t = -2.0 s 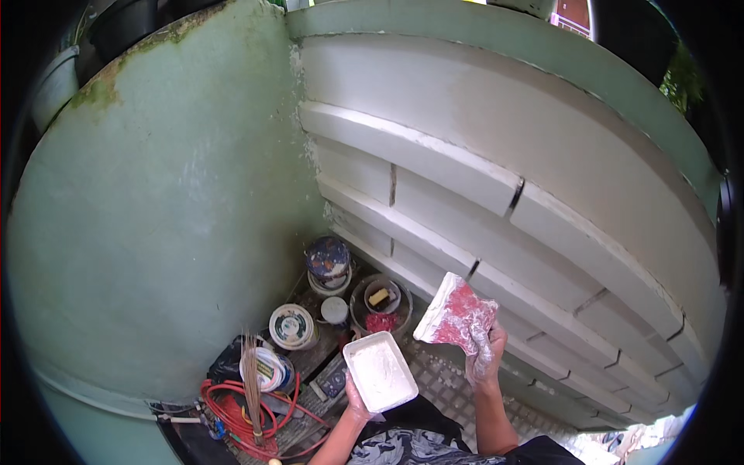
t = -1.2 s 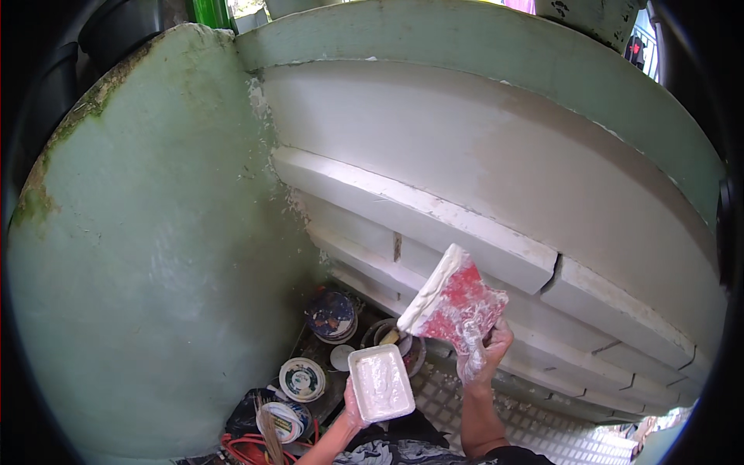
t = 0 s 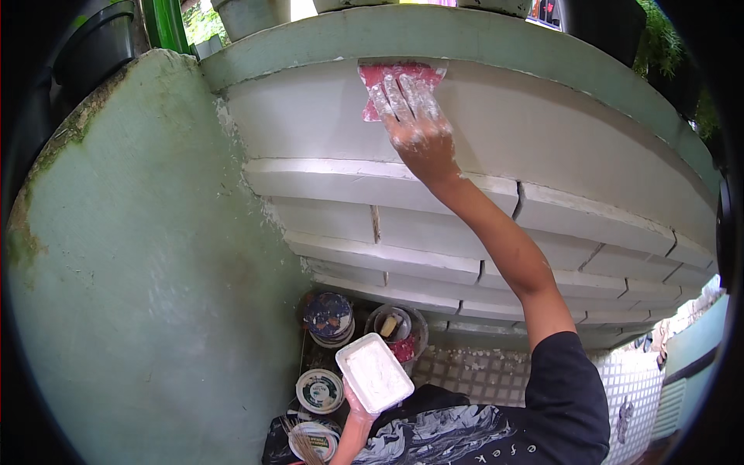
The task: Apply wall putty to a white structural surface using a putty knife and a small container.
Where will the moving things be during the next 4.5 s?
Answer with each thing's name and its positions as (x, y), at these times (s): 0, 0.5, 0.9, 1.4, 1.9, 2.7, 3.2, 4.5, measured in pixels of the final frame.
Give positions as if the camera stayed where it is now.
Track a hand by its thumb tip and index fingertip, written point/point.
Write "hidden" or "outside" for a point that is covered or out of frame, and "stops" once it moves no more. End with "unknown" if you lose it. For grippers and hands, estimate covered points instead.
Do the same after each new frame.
red putty scraper: (400, 87) (392, 146) (423, 102) (429, 105) (396, 96) (439, 117) (440, 144) (419, 157)
right hand: (398, 114)/(381, 94) (389, 178)/(376, 157) (418, 130)/(406, 109) (428, 132)/(412, 111) (389, 119)/(381, 101) (441, 148)/(418, 127) (460, 176)/(442, 150) (423, 173)/(398, 159)

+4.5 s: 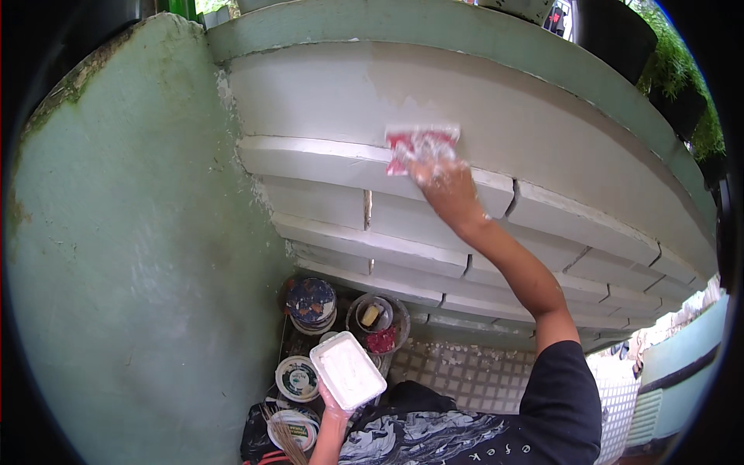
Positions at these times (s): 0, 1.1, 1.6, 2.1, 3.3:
red putty scraper: (421, 146) (361, 335) (366, 331) (477, 168) (323, 117)
white rectangular putty container: (348, 370) (356, 325) (360, 338) (347, 365) (327, 374)
left hand: (318, 366)/(344, 349) (327, 335)/(354, 314) (331, 339)/(356, 321) (316, 365)/(338, 346) (299, 379)/(315, 359)
right hand: (424, 162)/(400, 146) (367, 344)/(366, 316) (377, 320)/(373, 303) (471, 202)/(490, 174) (328, 155)/(336, 120)

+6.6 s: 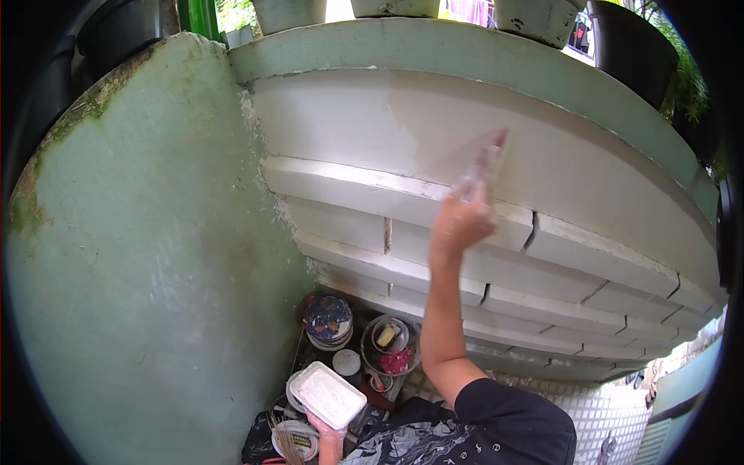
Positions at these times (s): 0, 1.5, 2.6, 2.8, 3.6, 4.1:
red putty scraper: (488, 163) (329, 371) (358, 366) (376, 328) (390, 134) (389, 104)
white rectangular putty container: hidden (335, 361) (352, 383) (342, 393) (329, 394) (338, 393)
right hand: (469, 190)/(483, 157) (337, 382)/(332, 360) (368, 360)/(365, 347) (389, 332)/(391, 310) (383, 165)/(377, 148) (381, 135)/(371, 119)

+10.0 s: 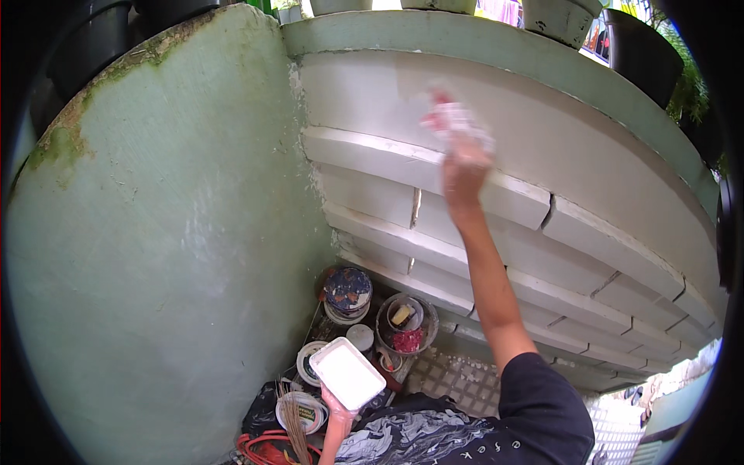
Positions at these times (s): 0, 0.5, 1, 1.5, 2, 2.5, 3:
red putty scraper: (446, 114) (390, 121) (394, 159) (355, 341) (360, 356) (380, 345) (405, 334)
white rectangular putty container: hidden hidden hidden (352, 348) (358, 352) (366, 373) (332, 368)
right hand: (454, 144)/(446, 115) (412, 155)/(399, 125) (412, 177)/(408, 156) (361, 354)/(360, 330) (362, 369)/(364, 346) (393, 343)/(385, 332) (426, 335)/(416, 327)

